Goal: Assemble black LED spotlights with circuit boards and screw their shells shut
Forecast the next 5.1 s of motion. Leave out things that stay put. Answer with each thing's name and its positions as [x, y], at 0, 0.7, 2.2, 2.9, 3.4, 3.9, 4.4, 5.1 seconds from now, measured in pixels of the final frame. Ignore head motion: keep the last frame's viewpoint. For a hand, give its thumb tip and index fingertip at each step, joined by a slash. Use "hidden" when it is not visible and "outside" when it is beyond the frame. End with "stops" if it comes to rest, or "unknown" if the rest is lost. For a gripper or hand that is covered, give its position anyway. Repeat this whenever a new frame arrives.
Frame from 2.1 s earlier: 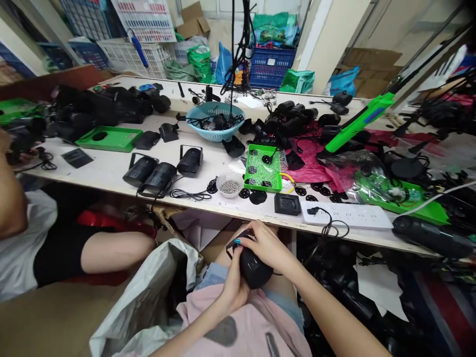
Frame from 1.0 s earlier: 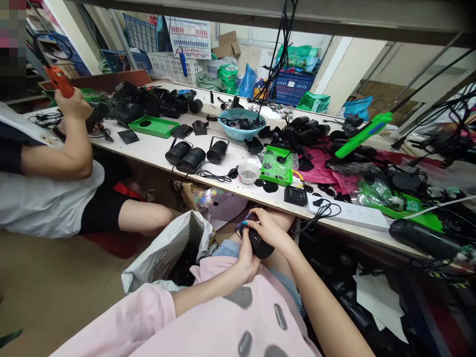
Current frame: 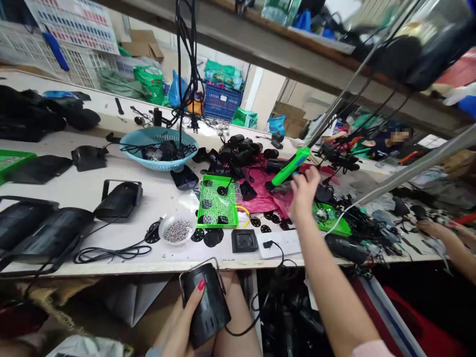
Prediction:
black LED spotlight with power cord: [205, 302] [218, 282] [235, 285] [217, 270] [222, 273] [226, 274] [225, 273] [227, 270]
black spotlight half shell: [206, 302] [218, 283] [235, 285] [217, 271] [223, 274] [226, 275] [226, 275] [227, 271]
green electric screwdriver: [290, 167] hidden [283, 252] [284, 262] [285, 269] [300, 273] [301, 266] [305, 269]
left hand: [204, 280]/[202, 279] [221, 272]/[219, 266] [241, 276]/[238, 256] [216, 260]/[220, 255] [226, 264]/[222, 253] stops

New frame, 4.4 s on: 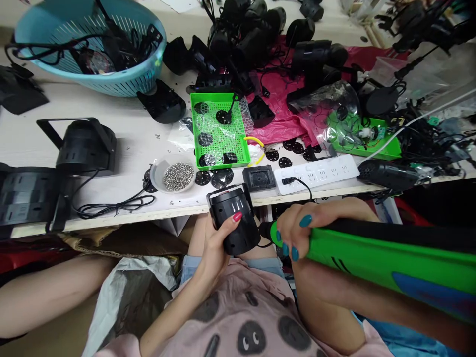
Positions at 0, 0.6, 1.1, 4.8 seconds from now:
green electric screwdriver: [379, 260] [390, 268] hidden hidden
left hand: [238, 214]/[231, 197] [237, 213]/[230, 197] [240, 209]/[232, 198] [224, 213]/[218, 199]
right hand: [343, 252]/[324, 235] [349, 243]/[338, 232] unknown

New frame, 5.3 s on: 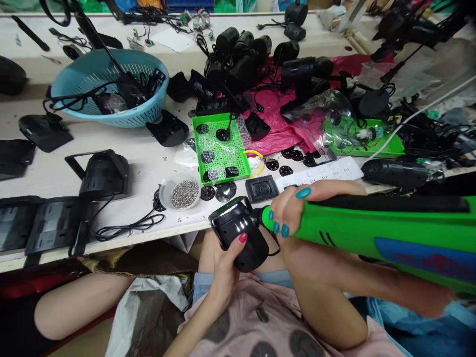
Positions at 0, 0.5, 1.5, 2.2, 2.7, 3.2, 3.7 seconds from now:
black LED spotlight with power cord: [240, 235] [243, 236] [228, 214] [232, 204] [227, 215] [232, 211] [225, 205]
black spotlight half shell: [241, 236] [243, 237] [227, 215] [230, 204] [225, 215] [231, 211] [229, 197]
green electric screwdriver: [376, 236] [373, 242] [360, 251] [356, 197] [353, 30] stops
left hand: [242, 233]/[231, 214] [242, 234]/[232, 215] [224, 208]/[217, 198] [238, 214]/[211, 193] [203, 207]/[222, 200] unknown
right hand: [348, 215]/[313, 207] [402, 259]/[311, 209] [308, 260]/[274, 234] [391, 214]/[296, 189] [304, 170]/[347, 115] [235, 236]/[221, 190] [233, 221]/[225, 175]

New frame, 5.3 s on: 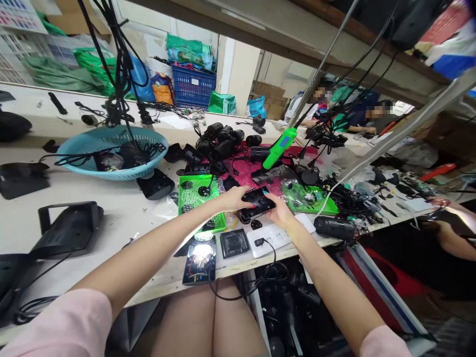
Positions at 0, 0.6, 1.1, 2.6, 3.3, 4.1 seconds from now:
black spotlight half shell: [257, 202] [246, 200] stops
green electric screwdriver: [280, 149] [303, 176] [307, 183] [302, 183] stops
left hand: [254, 206]/[255, 193] [239, 199]/[242, 199] stops
right hand: [263, 194]/[263, 195] [287, 168]/[288, 172] [289, 175]/[285, 179] [287, 176]/[285, 180] stops

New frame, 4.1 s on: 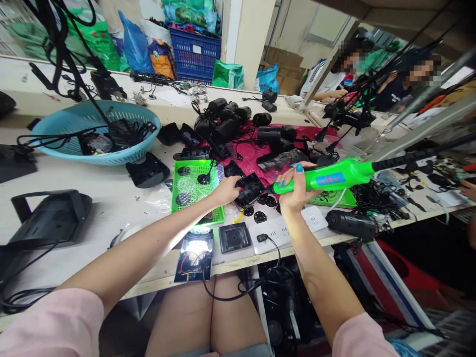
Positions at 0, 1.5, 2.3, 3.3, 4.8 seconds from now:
black LED spotlight with power cord: [195, 254] [195, 254] [195, 254] [200, 260] [228, 279]
black spotlight half shell: [249, 190] [274, 292] [208, 249] [198, 256] [207, 296]
green electric screwdriver: [324, 178] [252, 137] stops
left hand: [239, 190]/[245, 186] [248, 250]/[259, 264] [160, 255]/[180, 249] [197, 257]/[202, 243] [223, 317]/[211, 265]
right hand: [298, 165]/[296, 170] outside/[251, 237] [215, 281]/[218, 223] [211, 285]/[200, 237] [235, 315]/[216, 277]

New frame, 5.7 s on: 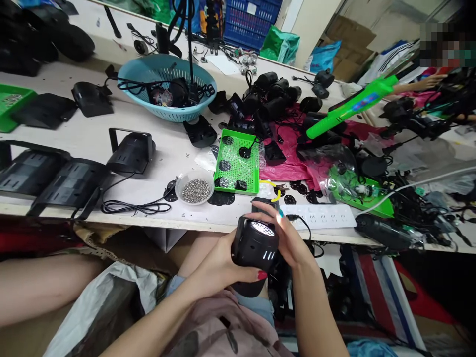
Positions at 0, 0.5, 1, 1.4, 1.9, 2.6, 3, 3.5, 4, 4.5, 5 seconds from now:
black LED spotlight with power cord: [255, 253] [259, 258] [237, 226] [236, 225] [241, 227] [235, 230] [224, 228] [221, 225] [237, 238] [225, 225] [230, 239]
black spotlight half shell: [254, 255] [260, 260] [239, 226] [239, 226] [245, 227] [239, 233] [227, 231] [222, 227] [243, 242] [226, 226] [230, 239]
left hand: [268, 277]/[263, 239] [277, 280]/[270, 241] [237, 216]/[240, 214] [235, 216]/[241, 213] [234, 217]/[245, 217] [240, 236]/[235, 218] [210, 225]/[229, 208] [209, 217]/[225, 207] unknown
right hand: [273, 212]/[252, 205] [272, 246]/[259, 205] [271, 252]/[267, 253] [274, 252]/[268, 261] [247, 255]/[267, 221] [249, 258]/[257, 235] [232, 261]/[248, 229] [230, 249]/[242, 223] [281, 204]/[254, 219] [270, 219]/[259, 228] [248, 190]/[240, 189]

